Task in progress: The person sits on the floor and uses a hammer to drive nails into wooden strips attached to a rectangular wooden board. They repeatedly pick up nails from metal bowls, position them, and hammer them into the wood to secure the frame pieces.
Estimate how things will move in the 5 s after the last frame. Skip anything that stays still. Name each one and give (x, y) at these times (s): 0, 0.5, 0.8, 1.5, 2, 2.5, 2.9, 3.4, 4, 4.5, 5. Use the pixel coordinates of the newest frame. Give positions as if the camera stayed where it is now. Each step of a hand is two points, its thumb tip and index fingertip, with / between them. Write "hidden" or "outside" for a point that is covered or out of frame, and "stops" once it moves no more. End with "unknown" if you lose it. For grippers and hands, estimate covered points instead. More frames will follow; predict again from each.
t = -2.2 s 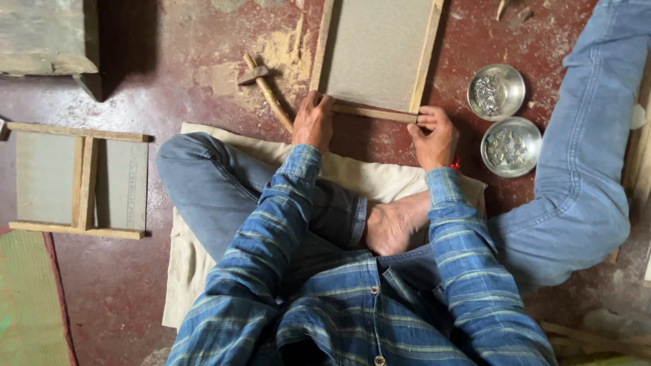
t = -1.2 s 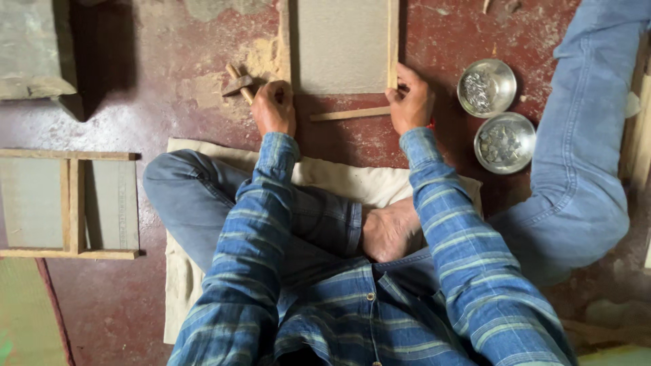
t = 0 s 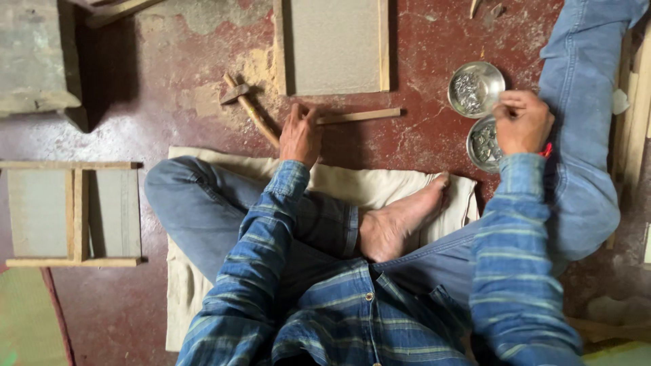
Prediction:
wooden-handled hammer: (251, 110) (251, 110) (251, 110) (251, 110) (257, 103) (337, 121) (390, 138) (374, 135) (253, 109) stops
small metal hanger clip: hidden hidden hidden (377, 142) (394, 128) (400, 128) (406, 135) (401, 132) (377, 126) (361, 110) (359, 111)
left hand: (318, 128)/(320, 113) (322, 125)/(321, 111) (317, 129)/(316, 113) (375, 147)/(375, 149) (289, 137)/(261, 117) (338, 145)/(334, 132) (370, 161)/(372, 133) (359, 159)/(356, 132) (275, 120)/(258, 113) (357, 116)/(355, 126) (357, 115)/(355, 119)
right hand: (498, 106)/(501, 95) (481, 145)/(489, 142) (485, 139)/(493, 137) (382, 137)/(375, 134) (396, 131)/(400, 119) (406, 136)/(417, 133) (405, 138)/(418, 131) (403, 137)/(415, 132) (379, 126)/(378, 120) (377, 96)/(379, 89) (363, 104)/(367, 101)

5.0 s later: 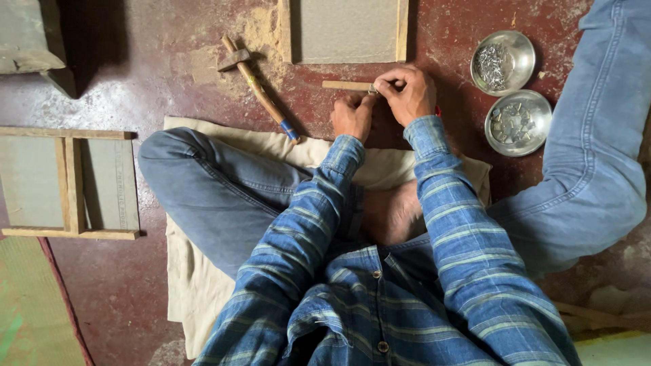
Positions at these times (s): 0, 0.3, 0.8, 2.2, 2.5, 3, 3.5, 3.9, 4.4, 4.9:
small nail: hidden hidden hidden hidden hidden hidden hidden (505, 86) (386, 80) (377, 80)
left hand: (370, 94)/(367, 98) (371, 96)/(370, 96) (373, 95)/(367, 95) (376, 89)/(376, 81) stops
right hand: (378, 83)/(382, 79) (378, 83)/(382, 81) (377, 84)/(382, 82) (387, 78)/(384, 72) (505, 71)/(504, 60) (494, 68)/(501, 65) (515, 63)/(515, 58) (516, 57)/(509, 58) (391, 75)/(391, 70) (381, 82)/(383, 76)

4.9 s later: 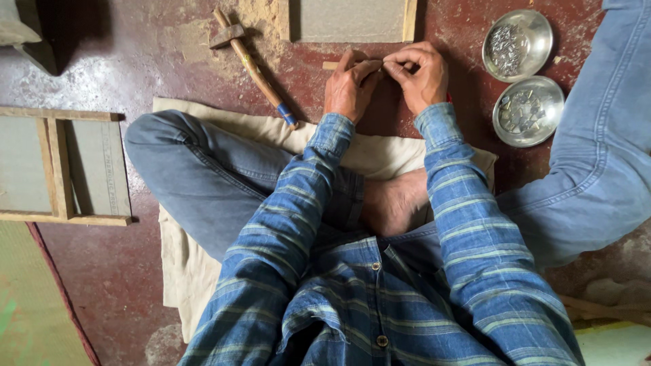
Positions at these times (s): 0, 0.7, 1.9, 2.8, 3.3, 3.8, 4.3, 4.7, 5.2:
wooden-handled hammer: (252, 68) (252, 68) (252, 68) (314, 82) (372, 87) (372, 87) (373, 86) (365, 88) (373, 74)
small metal hanger clip: (380, 69) (380, 70) (376, 71) (387, 74) (386, 78) (386, 82) (383, 78) stops
left hand: (379, 74)/(380, 62) (378, 75)/(379, 63) (376, 79)/(376, 60) (327, 108)/(303, 85) (366, 123)/(360, 86) (362, 121)/(361, 81) (356, 128)/(360, 87) (356, 123)/(351, 85) (370, 122)/(362, 87)
right hand: (387, 66)/(390, 60) (386, 66)/(390, 59) (385, 69)/(386, 63) (386, 71)/(393, 66) (388, 74)/(395, 69) (389, 71)/(394, 68) (389, 75)/(395, 69) (396, 74)/(401, 65) (394, 82)/(400, 72)

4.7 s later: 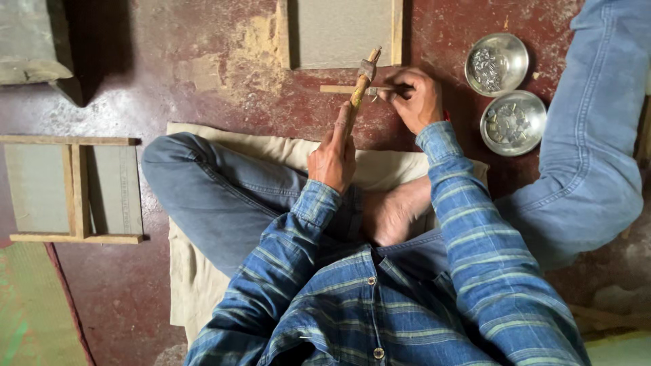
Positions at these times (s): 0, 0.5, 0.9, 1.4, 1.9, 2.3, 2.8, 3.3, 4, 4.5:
wooden-handled hammer: (354, 104) (360, 90) (367, 100) (369, 100) (364, 95) (319, 96) (274, 106) stops
left hand: (349, 137)/(342, 102) (360, 135)/(350, 102) (364, 131)/(358, 100) (365, 140)/(361, 113) (357, 141)/(355, 116) (326, 127)/(305, 102) (323, 117)/(313, 90) (369, 95)/(368, 83) stops

